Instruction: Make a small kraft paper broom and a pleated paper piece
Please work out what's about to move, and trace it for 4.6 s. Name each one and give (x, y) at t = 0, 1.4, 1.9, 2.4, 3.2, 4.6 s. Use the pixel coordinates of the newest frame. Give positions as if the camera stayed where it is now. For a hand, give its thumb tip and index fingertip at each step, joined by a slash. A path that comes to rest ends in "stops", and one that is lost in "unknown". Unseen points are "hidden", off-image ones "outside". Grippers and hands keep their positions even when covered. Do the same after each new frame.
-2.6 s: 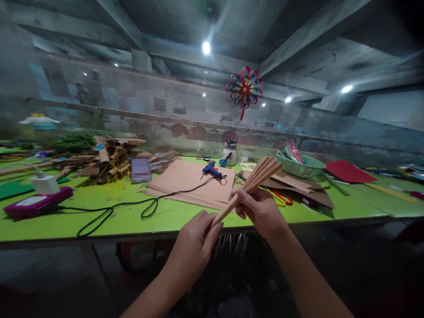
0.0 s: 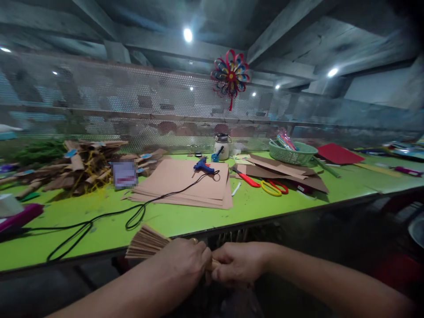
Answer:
small kraft paper broom: (158, 247) (167, 216) (164, 217) (171, 213) hidden (174, 217)
kraft paper strip: (242, 169) (242, 169) (241, 161) (239, 152) (194, 216) (195, 222)
left hand: (199, 262)/(202, 270) (180, 219)/(186, 213) (168, 223)/(182, 211) (185, 212)/(185, 219) unknown

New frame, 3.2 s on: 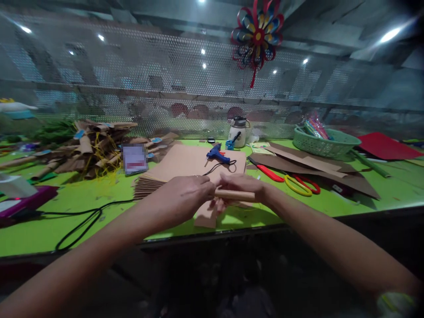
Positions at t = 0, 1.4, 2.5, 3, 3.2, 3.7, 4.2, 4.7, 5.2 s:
kraft paper strip: (207, 213) (208, 219) (205, 219) (206, 212) (207, 212) (205, 209) (205, 204) (207, 207) (209, 210)
right hand: (222, 173)/(211, 192) (262, 203)/(264, 202) (214, 226)/(212, 231) (213, 218)/(211, 224) (214, 215)/(210, 219) (212, 207)/(212, 210) (210, 206)/(210, 208) (214, 213)/(213, 212) (213, 213)/(214, 211)

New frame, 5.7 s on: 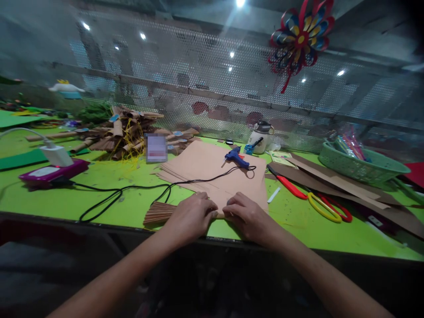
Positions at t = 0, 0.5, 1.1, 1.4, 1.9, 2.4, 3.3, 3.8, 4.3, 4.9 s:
small kraft paper broom: (195, 214) (196, 209) (196, 205) (196, 205) (197, 213) (200, 206) (198, 202) (202, 189) (204, 185) (207, 189)
kraft paper strip: (221, 212) (221, 209) (220, 205) (221, 203) (224, 214) (222, 207) (220, 202) (224, 198) (232, 199) (234, 203)
left hand: (219, 212)/(217, 214) (216, 212)/(215, 211) (216, 206)/(214, 209) (217, 207)/(213, 208) (217, 215)/(215, 214) (218, 211)/(213, 210) (216, 207)/(215, 204) (215, 200)/(215, 200) (225, 194)/(223, 195) (229, 196)/(227, 203)
right hand: (229, 216)/(224, 218) (225, 211)/(221, 211) (228, 210)/(228, 212) (227, 206)/(224, 207) (233, 218)/(230, 215) (232, 209)/(228, 208) (229, 208)/(231, 208) (229, 206)/(231, 208) (241, 197)/(243, 206) (242, 210)/(251, 216)

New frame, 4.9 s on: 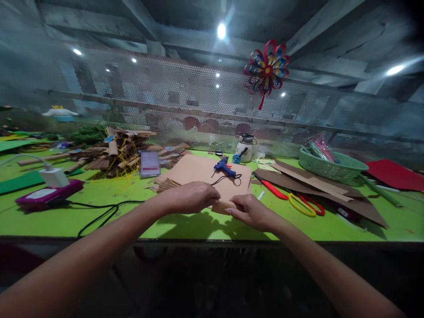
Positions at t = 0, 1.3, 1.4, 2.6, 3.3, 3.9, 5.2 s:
small kraft paper broom: (197, 196) (196, 189) (196, 190) (187, 187) (193, 180) (196, 162) (187, 163)
kraft paper strip: (222, 207) (210, 202) (210, 202) (205, 198) (207, 190) (208, 172) (198, 170)
left hand: (216, 201)/(216, 207) (211, 198)/(209, 198) (210, 198)/(208, 199) (201, 196)/(203, 190) (204, 186)/(206, 184) (204, 168)/(207, 166) (195, 166)/(197, 166)
right hand: (229, 212)/(237, 217) (214, 208)/(212, 210) (215, 208)/(210, 207) (217, 216)/(213, 208) (217, 207)/(212, 202) (216, 185)/(212, 183) (230, 169)/(235, 178)

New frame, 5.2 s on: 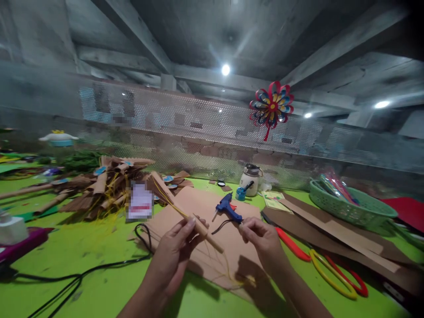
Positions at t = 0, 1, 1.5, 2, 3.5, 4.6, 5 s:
small kraft paper broom: (186, 216) (188, 216) (187, 215) (184, 217) (197, 220) stops
kraft paper strip: (199, 227) (203, 227) (203, 229) (201, 232) (207, 235) stops
blue hot glue gun: (227, 208) (227, 208) (227, 208) (225, 205) (239, 226) (241, 227) (243, 233)
left hand: (196, 222)/(198, 219) (200, 223)/(203, 221) (202, 224)/(204, 221) (200, 224)/(203, 223) (208, 227)/(213, 223) stops
right hand: (242, 227)/(247, 239) (251, 227)/(254, 256) (237, 215)/(234, 217) (228, 214)/(228, 211) (244, 238)/(241, 251) (246, 238)/(246, 251) (249, 245)/(248, 254)

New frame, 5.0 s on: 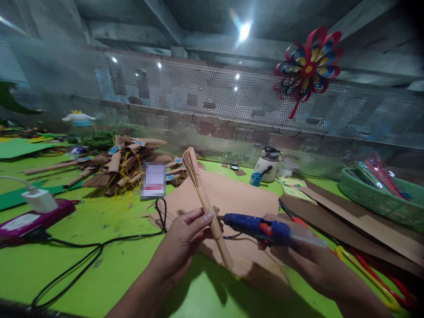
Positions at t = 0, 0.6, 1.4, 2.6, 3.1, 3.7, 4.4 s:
blue hot glue gun: (261, 228) (261, 223) (261, 236) (261, 234) (262, 241) (262, 239) (263, 237)
right hand: (269, 245)/(267, 253) (269, 241)/(266, 251) (269, 252)/(267, 260) (273, 251)/(271, 258) (279, 257)/(279, 268) (279, 258)/(278, 267) (276, 257)/(273, 263)

